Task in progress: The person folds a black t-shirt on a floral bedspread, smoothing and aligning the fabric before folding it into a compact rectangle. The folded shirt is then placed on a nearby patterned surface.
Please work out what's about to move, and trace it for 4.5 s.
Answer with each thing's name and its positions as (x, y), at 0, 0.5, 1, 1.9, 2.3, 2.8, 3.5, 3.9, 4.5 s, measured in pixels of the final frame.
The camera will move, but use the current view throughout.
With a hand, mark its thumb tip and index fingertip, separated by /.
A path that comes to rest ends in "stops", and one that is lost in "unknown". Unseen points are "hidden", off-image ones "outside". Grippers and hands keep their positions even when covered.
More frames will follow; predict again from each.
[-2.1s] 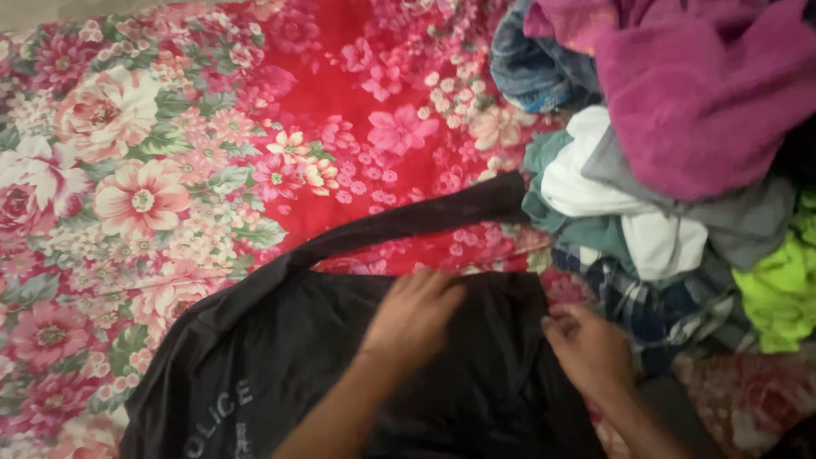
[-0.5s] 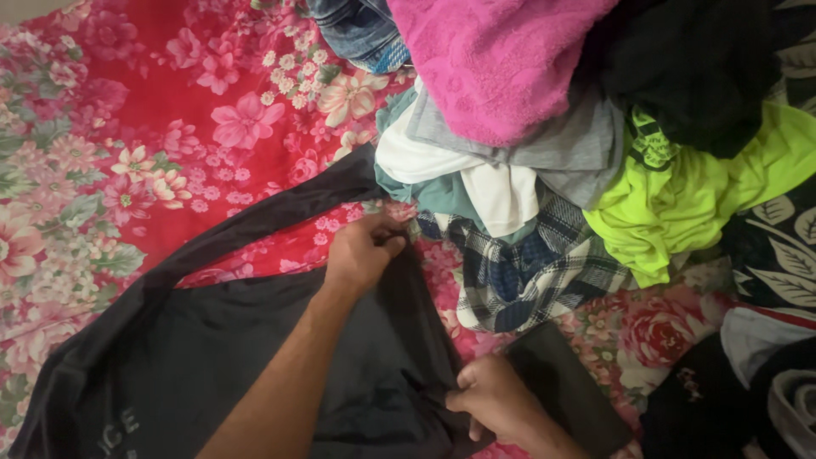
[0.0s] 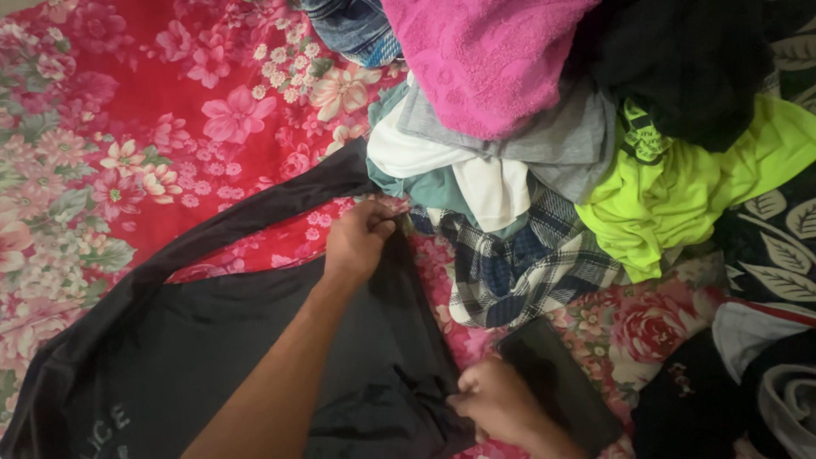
black long-sleeved t-shirt: (249, 367) (244, 368) (235, 383) (241, 401) (236, 407) (221, 421) (208, 408) (193, 406) (193, 411)
left hand: (390, 226)/(386, 216) (384, 230)/(381, 203) (299, 275)/(299, 260) (133, 326)/(152, 291) (121, 342)/(140, 319) (141, 434)/(168, 394) (50, 376)/(49, 363) (60, 370)/(51, 364) (64, 361)/(71, 348)
right hand: (455, 400)/(465, 408) (450, 376)/(457, 359) (349, 340)/(341, 310) (315, 282)/(310, 264) (362, 287)/(346, 271) (380, 350)/(370, 317) (179, 341)/(136, 295) (166, 321)/(146, 275) (184, 310)/(116, 265)

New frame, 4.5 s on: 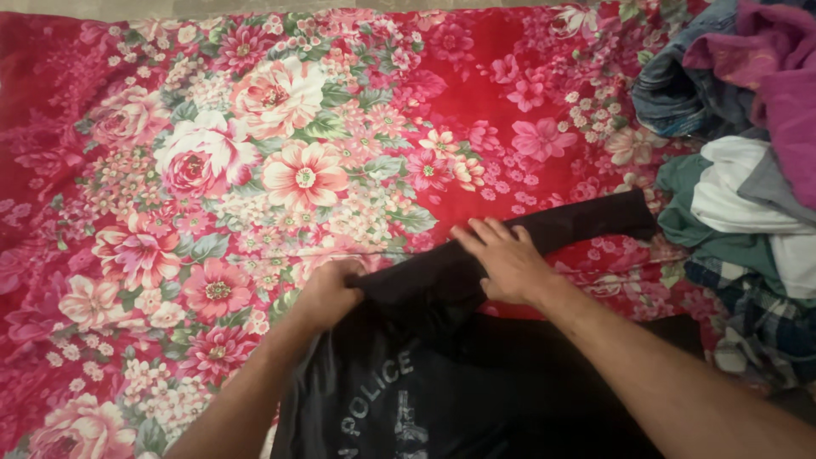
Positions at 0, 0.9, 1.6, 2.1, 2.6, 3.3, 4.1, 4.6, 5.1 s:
black long-sleeved t-shirt: (491, 376) (506, 416) (524, 418) (513, 417) (507, 415) (516, 402) (519, 406) (525, 409) (535, 411)
left hand: (357, 297)/(362, 287) (310, 369)/(322, 363) (368, 351)/(374, 330) (437, 381)/(456, 369) (433, 413)/(446, 406) (411, 388)/(410, 369) (511, 388)/(512, 376) (525, 407)/(525, 396) (529, 352)/(526, 336)
right hand: (484, 284)/(455, 228) outside outside/(651, 455) unknown

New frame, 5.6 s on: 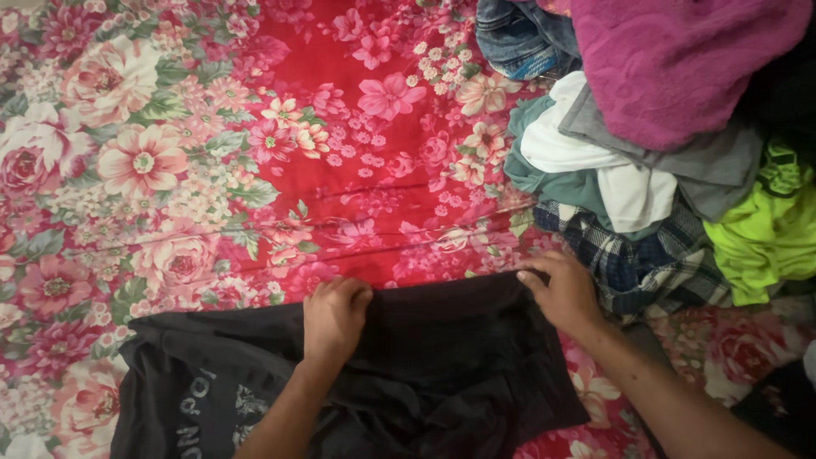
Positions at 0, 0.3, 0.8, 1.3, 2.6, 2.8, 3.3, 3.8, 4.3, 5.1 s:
black long-sleeved t-shirt: (344, 376) (347, 374) (349, 372) (352, 375) (348, 392) (350, 390) (346, 394) (351, 394) (349, 391) (340, 387)
left hand: (368, 294)/(366, 292) (409, 309)/(408, 298) (480, 332)/(476, 292) (427, 317)/(406, 280) (297, 386)/(291, 365) (300, 378)/(291, 363) (284, 378)/(275, 361) (268, 391)/(259, 388) (228, 388)/(230, 361) (200, 343)/(187, 353)
right hand: (520, 275)/(524, 266) (527, 290)/(536, 272) (539, 319)/(549, 310) (490, 334)/(490, 299) (497, 347)/(495, 333) (503, 337)/(498, 330) (551, 294)/(547, 288) (534, 293)/(532, 283) (510, 288)/(505, 278) (496, 289)/(509, 281)

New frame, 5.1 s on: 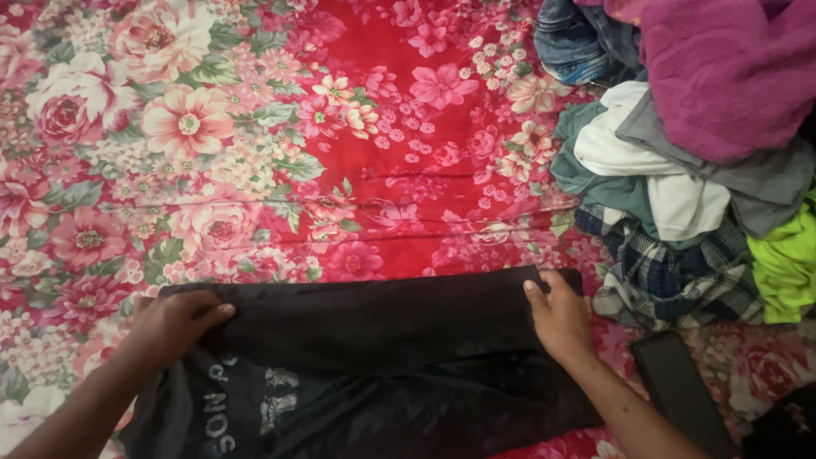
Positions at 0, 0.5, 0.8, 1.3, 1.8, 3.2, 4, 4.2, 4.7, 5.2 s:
black long-sleeved t-shirt: (367, 367) (366, 366) (371, 366) (377, 364) (369, 364) (389, 336) (322, 371) (313, 377) (310, 383) (326, 380)
left hand: (227, 311)/(211, 320) (216, 308)/(191, 315) (339, 360)/(330, 358) (403, 382)/(397, 385) (425, 351)/(409, 346) (521, 301)/(545, 286) (369, 309)/(385, 310) (346, 314)/(357, 315) (360, 295)/(373, 285) (443, 317)/(463, 297)
right hand: (528, 285)/(540, 278) (531, 290)/(547, 278) (473, 335)/(477, 320) (433, 378)/(433, 370) (520, 321)/(525, 306) (535, 404)/(569, 374) (379, 457)/(382, 410) outside/(339, 436) (437, 388)/(461, 363) (445, 442)/(472, 447)

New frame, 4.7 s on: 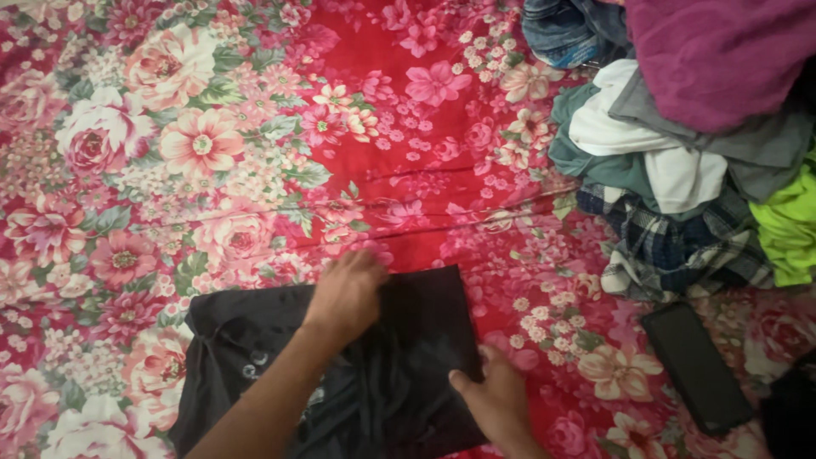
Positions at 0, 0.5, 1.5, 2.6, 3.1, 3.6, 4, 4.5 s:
black long-sleeved t-shirt: (334, 372) (348, 369) (492, 359) (405, 384) (407, 383) (407, 374) (473, 374) (503, 273)
left hand: (373, 287)/(385, 277) (454, 303)/(472, 282) (573, 267)/(587, 257) (312, 319)/(324, 319) (345, 319)/(338, 293) (339, 328)/(327, 309) (368, 325)/(386, 323) (437, 248)/(413, 226)
right hand: (453, 370)/(475, 345) (466, 420)/(492, 424) (617, 416)/(624, 421) outside outside (438, 456)/(436, 432) (581, 394)/(573, 357) (576, 253)/(596, 245)

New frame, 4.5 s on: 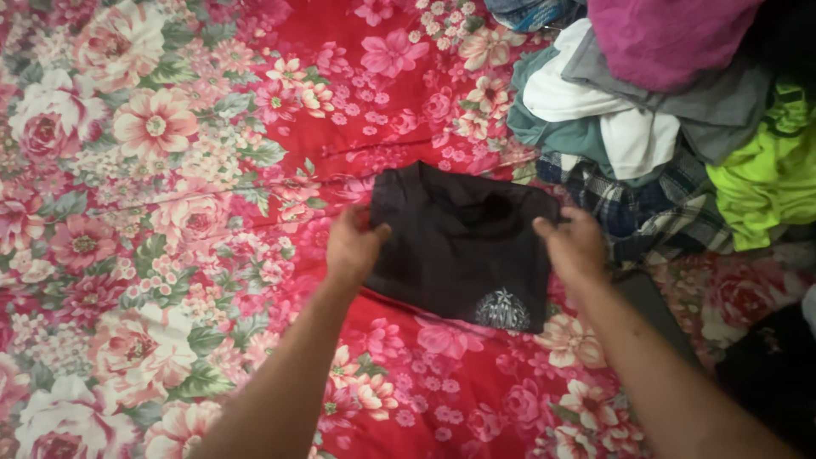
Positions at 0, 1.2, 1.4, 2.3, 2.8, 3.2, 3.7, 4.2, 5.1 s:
black long-sleeved t-shirt: (462, 249) (463, 338) (465, 335) (458, 331) (459, 330) (458, 330) (458, 327) stops
left hand: (392, 225)/(370, 204) (406, 299)/(404, 262) (420, 299)/(421, 265) (396, 275)/(387, 258) (402, 282)/(395, 265) (395, 257)/(391, 259) (390, 260)/(383, 242) (396, 280)/(358, 262) (419, 281)/(409, 258)
right hand: (534, 226)/(557, 217) (512, 308)/(503, 263) (525, 304)/(498, 271) (527, 259)/(545, 267) (511, 276)/(517, 251) (513, 278)/(516, 260) (528, 258)/(533, 245) (523, 314)/(561, 291) (519, 277)/(519, 259)

